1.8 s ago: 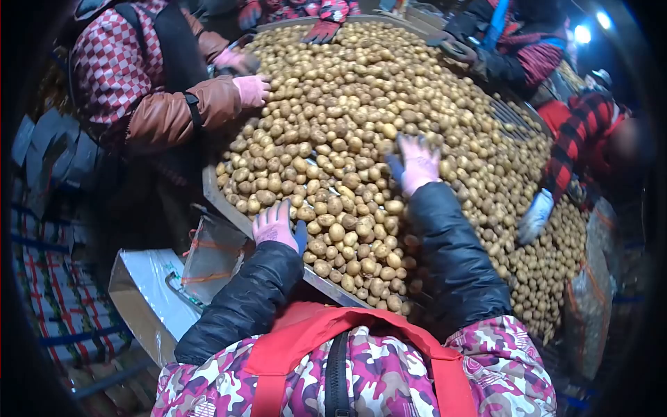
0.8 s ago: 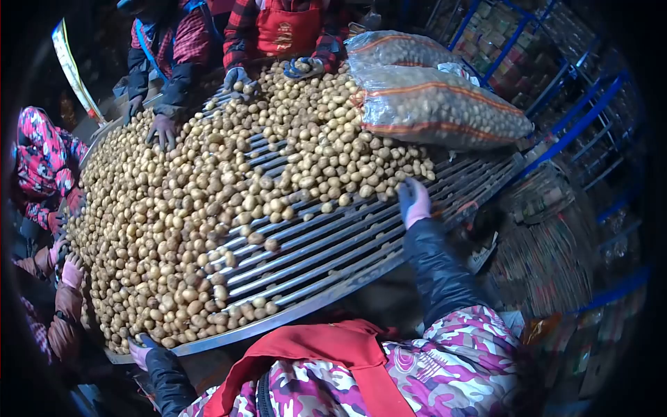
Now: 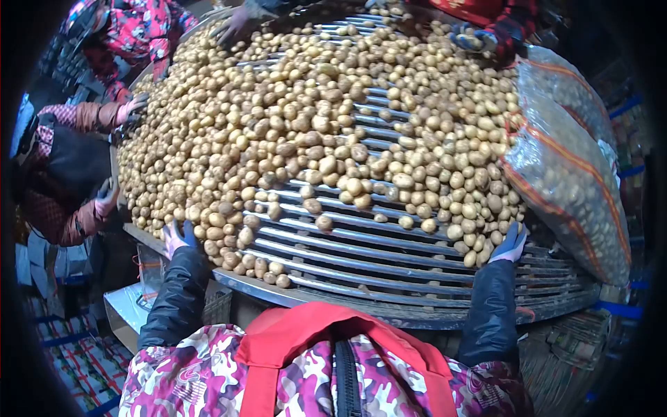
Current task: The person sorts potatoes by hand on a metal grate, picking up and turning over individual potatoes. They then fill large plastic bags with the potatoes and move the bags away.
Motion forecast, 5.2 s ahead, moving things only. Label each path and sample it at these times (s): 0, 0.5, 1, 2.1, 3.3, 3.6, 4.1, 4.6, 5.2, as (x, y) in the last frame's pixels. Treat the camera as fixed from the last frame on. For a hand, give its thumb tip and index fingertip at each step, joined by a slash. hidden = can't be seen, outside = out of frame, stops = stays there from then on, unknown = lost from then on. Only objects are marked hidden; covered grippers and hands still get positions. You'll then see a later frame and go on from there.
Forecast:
right hand: (514, 223)/(519, 221) (379, 168)/(404, 164) (205, 106)/(231, 85) (535, 225)/(538, 223) (237, 86)/(269, 68) (170, 135)/(186, 108) (286, 114)/(285, 105) (318, 123)/(336, 104) (239, 152)/(239, 136)

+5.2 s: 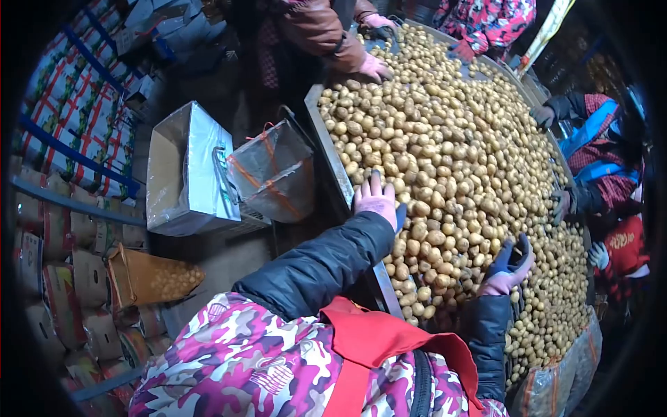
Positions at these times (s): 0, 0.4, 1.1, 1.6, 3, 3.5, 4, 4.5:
large clear sack of potatoes with orange stripes: (547, 392) (547, 392) (547, 392) (547, 392) (547, 392) outside outside (542, 396)
left hand: (402, 206)/(390, 184) (391, 204)/(379, 183) (392, 198)/(381, 178) (386, 193)/(379, 175) (511, 386)/(535, 374) (536, 398)/(539, 378) (520, 405)/(520, 394) (546, 365)/(544, 357)
right hand: (508, 244)/(519, 238) (323, 187)/(310, 146) (495, 378)/(505, 382) (517, 375)/(511, 389) outside unknown

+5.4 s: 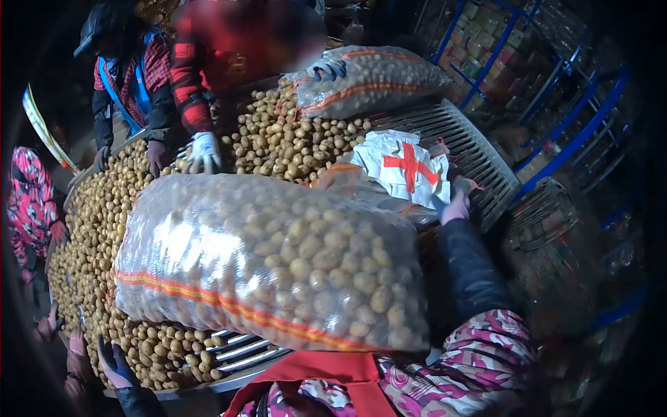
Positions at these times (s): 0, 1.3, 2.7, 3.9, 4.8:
white paper with red cross: (406, 167) (492, 248) hidden hidden (438, 268)
crumpled white paper: hidden (403, 157) (403, 157) (465, 154) (551, 328)
empty clear sack with orange stripes: (360, 188) (360, 188) (360, 188) (401, 207) (491, 191)
left hand: (112, 346)/(98, 333) (422, 274)/(420, 241) (432, 239)/(420, 228) (427, 234)/(432, 214) (540, 238)/(541, 213)
right hand: (435, 198)/(458, 186) (497, 261)/(503, 251) (423, 189)/(417, 184) (457, 169)/(462, 157) (524, 350)/(529, 350)

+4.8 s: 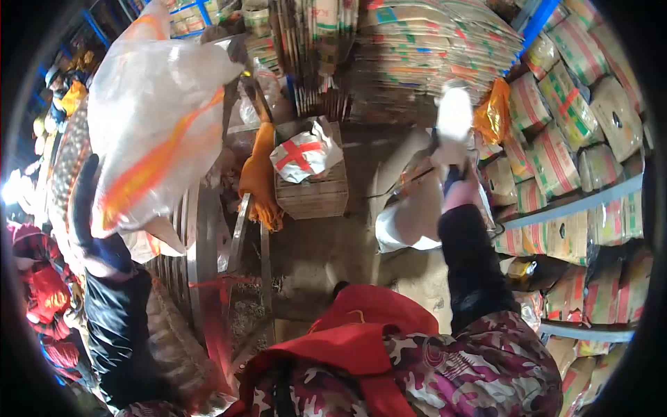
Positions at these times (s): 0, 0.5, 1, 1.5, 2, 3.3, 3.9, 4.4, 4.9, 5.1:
white paper with red cross: (305, 154) (305, 154) (305, 154) (305, 154) (245, 180) (257, 178) (268, 173) (282, 185) hidden hidden
crumpled white paper: (453, 113) (341, 147) (358, 92) (304, 137) (273, 163) hidden hidden hidden hidden hidden
empty clear sack with orange stripes: (156, 130) (277, 143) (458, 154) (461, 211) (475, 213) (467, 202) (442, 162) (442, 162) hidden hidden
dirty teal scoop: hidden hidden hidden hidden hidden (298, 150) (305, 139) (318, 115) (294, 155) (294, 155)
left hand: (98, 210)/(88, 169) (318, 141)/(318, 119) (484, 157)/(491, 133) (328, 175)/(312, 145) (298, 168)/(286, 155) (284, 160)/(276, 160) (275, 152)/(268, 150) (326, 166)/(310, 151) (314, 312)/(298, 303) (273, 367)/(261, 367)
right hand: (452, 167)/(461, 157) (334, 155)/(339, 133) (502, 166)/(487, 163) (450, 204)/(447, 205) (446, 210)/(447, 206) (475, 195)/(476, 188) (314, 170)/(313, 171) (339, 148)/(335, 154) (334, 148)/(333, 141) (297, 141)/(288, 140)

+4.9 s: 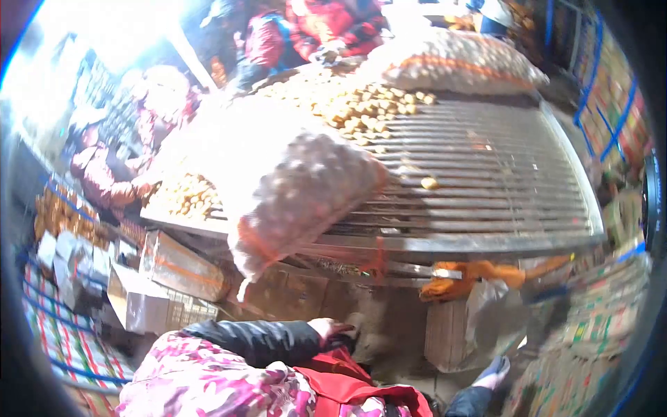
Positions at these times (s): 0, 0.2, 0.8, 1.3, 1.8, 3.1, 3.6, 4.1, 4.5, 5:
large clear sack of potatoes with orange stripes: (292, 182) (292, 182) (292, 182) (272, 158) (275, 170) (291, 150) (295, 151) (312, 139) (305, 148) (243, 138)
left hand: (339, 342)/(350, 328) (287, 299)/(288, 286) (215, 192)/(210, 201) (228, 191)/(242, 192) (239, 197)/(251, 196) (221, 148)/(238, 154) (238, 137)/(260, 145) (244, 64)/(261, 64) (255, 134)/(267, 143) (200, 132)/(207, 132)
right hand: (498, 359)/(505, 356) (512, 332)/(513, 321) (289, 97)/(299, 102) (299, 121)/(306, 127) (282, 109)/(284, 122) (317, 106)/(319, 119) (324, 102)/(324, 115) (341, 90)/(338, 103) (320, 85)/(317, 96) (227, 100)/(231, 97)

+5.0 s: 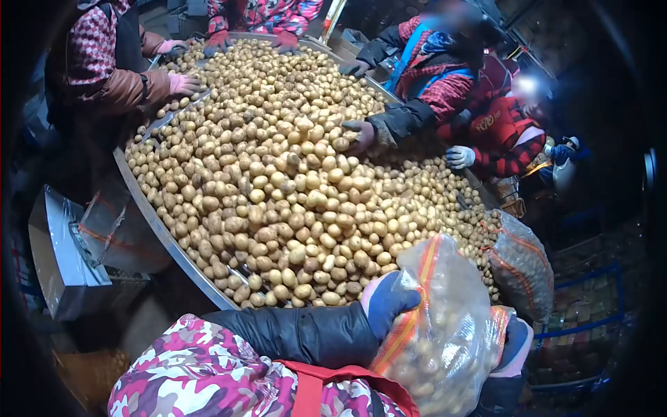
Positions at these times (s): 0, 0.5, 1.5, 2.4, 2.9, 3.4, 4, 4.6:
large clear sack of potatoes with orange stripes: (438, 334) (256, 101) (221, 95) (277, 155) (277, 178) (274, 198) (260, 182) (260, 173)
left hand: (416, 299)/(417, 298) (186, 42)/(210, 27) (228, 52)/(231, 43) (215, 93)/(213, 87) (223, 284)/(231, 302) (191, 293)/(209, 299) (203, 294)/(212, 305) (208, 324)/(214, 319)
right hand: (490, 325)/(493, 327) (408, 55)/(402, 66) (297, 41)/(309, 60) (377, 81)/(378, 85) (406, 195)/(390, 201) (416, 226)/(393, 226) (389, 247)/(371, 269) (390, 252)/(373, 274)

